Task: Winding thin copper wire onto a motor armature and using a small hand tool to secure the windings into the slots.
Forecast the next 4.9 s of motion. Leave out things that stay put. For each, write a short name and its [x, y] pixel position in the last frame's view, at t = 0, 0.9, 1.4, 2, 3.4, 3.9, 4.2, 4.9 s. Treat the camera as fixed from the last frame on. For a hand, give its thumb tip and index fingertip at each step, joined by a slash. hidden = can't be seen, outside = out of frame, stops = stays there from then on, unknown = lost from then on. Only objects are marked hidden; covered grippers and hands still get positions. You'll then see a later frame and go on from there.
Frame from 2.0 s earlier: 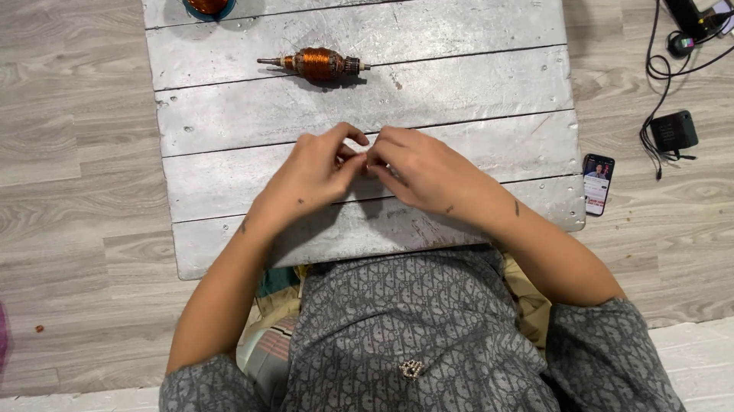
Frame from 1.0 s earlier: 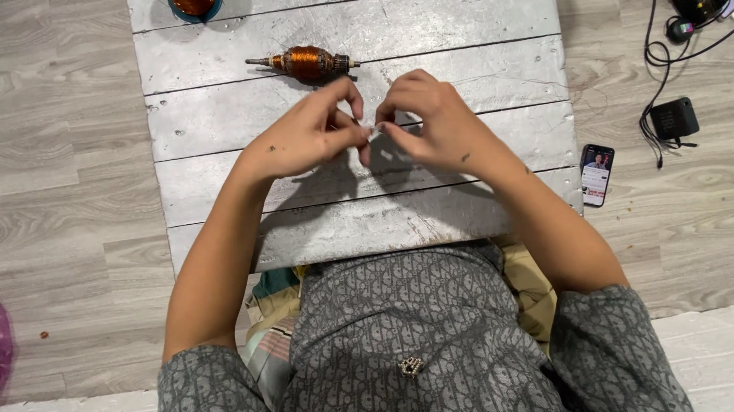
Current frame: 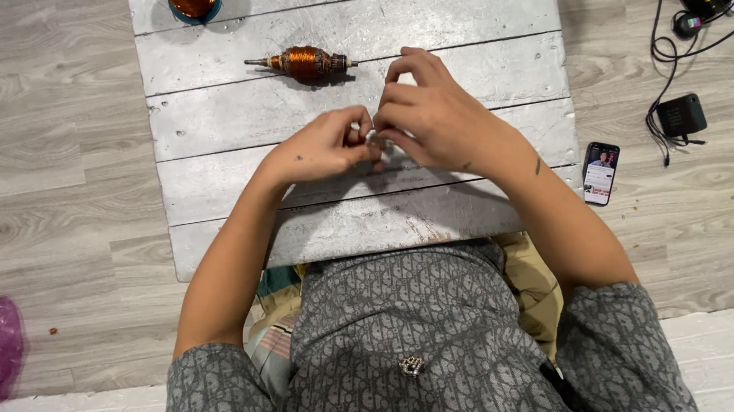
slim metal tool wrapped in copper wire: [358, 140] [358, 127] [353, 113] [343, 108] [344, 115] [340, 114] [327, 101] [294, 96]
thin copper wire strand: hidden hidden hidden [389, 94] [397, 116] [389, 114] [391, 95] [430, 99]
left hand: [379, 150]/[370, 145] [370, 130]/[352, 121] [377, 111]/[375, 118] [372, 105]/[347, 107] [373, 109]/[342, 109] [369, 108]/[340, 109] [353, 91]/[325, 100] [317, 84]/[296, 95]
right hand: [379, 139]/[381, 127] [383, 141]/[385, 128] [385, 120]/[382, 109] [402, 106]/[401, 98] [394, 119]/[400, 111] [392, 119]/[395, 106] [410, 101]/[410, 87] [607, 91]/[588, 93]

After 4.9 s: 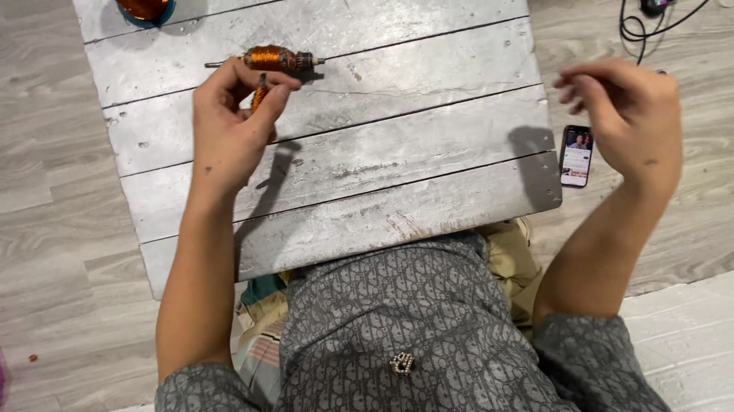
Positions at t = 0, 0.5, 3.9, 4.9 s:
slim metal tool wrapped in copper wire: [258, 100] [163, 113] [36, 76] [181, 153]
thin copper wire strand: [401, 94] [277, 94] [343, 24] [321, 105]
left hand: [282, 85]/[260, 98] [188, 95]/[159, 115] [65, 48]/[33, 76] [211, 138]/[195, 147]
right hand: [578, 76]/[559, 79] [591, 156]/[603, 122] outside unknown

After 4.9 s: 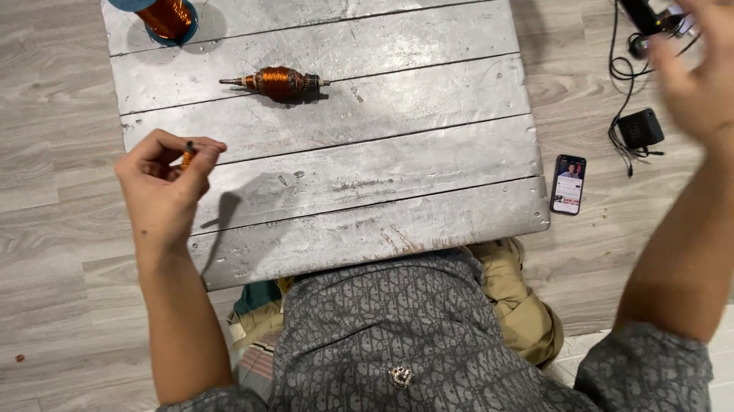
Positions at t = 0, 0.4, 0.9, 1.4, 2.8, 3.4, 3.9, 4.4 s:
slim metal tool wrapped in copper wire: [187, 160] [226, 181] [255, 182] [254, 161] [287, 156] [278, 141] [285, 145] [291, 148]
thin copper wire strand: [321, 123] [309, 158] [303, 164] [305, 146] [330, 140] [327, 129] stops
left hand: [216, 149]/[201, 155] [255, 164]/[240, 173] [283, 167]/[266, 175] [282, 148]/[275, 150] [322, 141]/[302, 153] [316, 132]/[287, 141] [317, 130]/[289, 147] [320, 131]/[297, 150]

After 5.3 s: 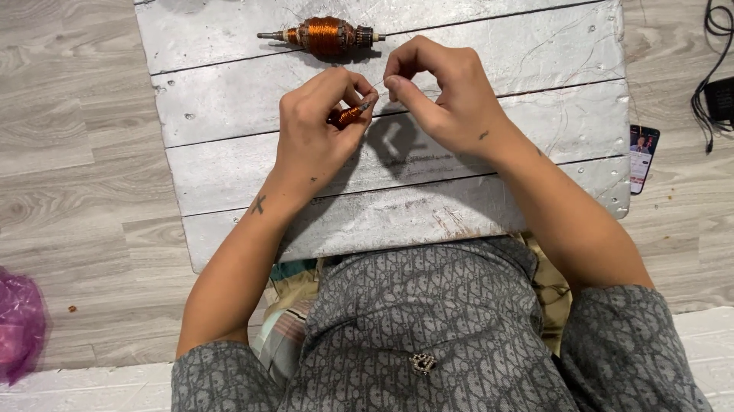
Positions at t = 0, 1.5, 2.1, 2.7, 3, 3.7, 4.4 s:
slim metal tool wrapped in copper wire: [349, 114] [345, 116] [343, 110] [347, 112] [343, 109] [342, 94] [343, 102]
thin copper wire strand: [382, 88] [384, 101] [396, 93] [397, 105] [391, 102] stops
left hand: [362, 106]/[366, 106] [381, 110]/[370, 107] [374, 105]/[362, 104] [378, 107]/[365, 104] [374, 99]/[359, 104] [372, 86]/[347, 91] [374, 90]/[352, 97]
right hand: [391, 79]/[389, 81] [391, 90]/[383, 90] [415, 94]/[410, 91] [411, 101]/[412, 99] [412, 93]/[415, 96] [407, 97]/[415, 105] [406, 106]/[404, 108]

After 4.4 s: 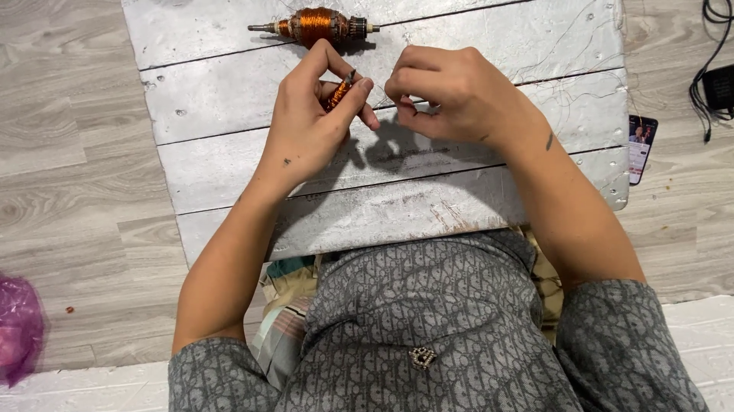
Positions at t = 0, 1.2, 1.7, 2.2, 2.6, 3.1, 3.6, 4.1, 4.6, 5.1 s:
slim metal tool wrapped in copper wire: [337, 95] [302, 72] [300, 84] [297, 89] [341, 110] [336, 100] [359, 114] [354, 111] [362, 132] [357, 106]
thin copper wire strand: [382, 92] [388, 82] [409, 103] [401, 104] [377, 109] [388, 103] [368, 103] [384, 107] stops
left hand: [369, 82]/[346, 90] [337, 67]/[329, 76] [331, 80]/[331, 86] [327, 86]/[330, 87] [365, 106]/[372, 99] [353, 107]/[353, 93] [369, 120]/[374, 103] [367, 118]/[365, 106] [375, 131]/[381, 126] [368, 106]/[373, 100]
right hand: [402, 98]/[400, 100] [436, 109]/[432, 109] [461, 122]/[463, 114] [451, 116]/[447, 103] [387, 121]/[379, 95] [381, 113]/[376, 114] [393, 111]/[386, 111] [390, 133]/[393, 131] [395, 105]/[394, 105] [395, 121]/[395, 119]

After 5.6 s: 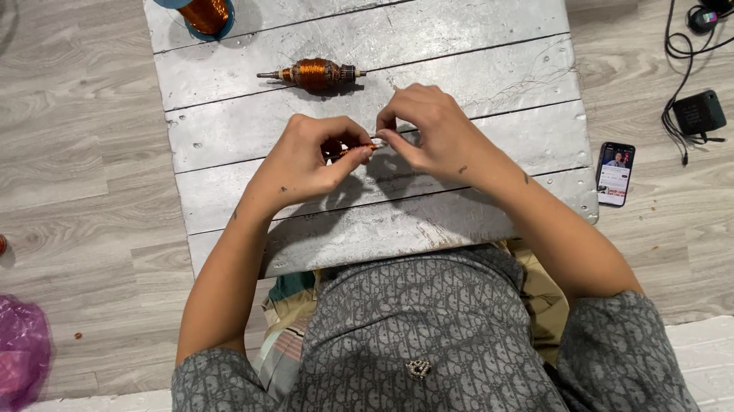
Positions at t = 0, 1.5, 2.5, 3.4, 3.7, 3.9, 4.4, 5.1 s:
slim metal tool wrapped in copper wire: [353, 150] [356, 128] [350, 111] [360, 115] [361, 118] stops
thin copper wire strand: [376, 136] [381, 116] [393, 101] [401, 116] [398, 116] [400, 116] [400, 115] [396, 102]
left hand: [366, 150]/[372, 147] [372, 120]/[377, 123] [368, 104]/[366, 109] [385, 107]/[371, 110] stops
right hand: [385, 133]/[383, 134] [385, 133]/[389, 124] [416, 101]/[413, 94] [400, 128]/[413, 124] [409, 109]/[399, 98] [411, 115]/[390, 89] [406, 114]/[386, 87] [408, 103]/[401, 92]

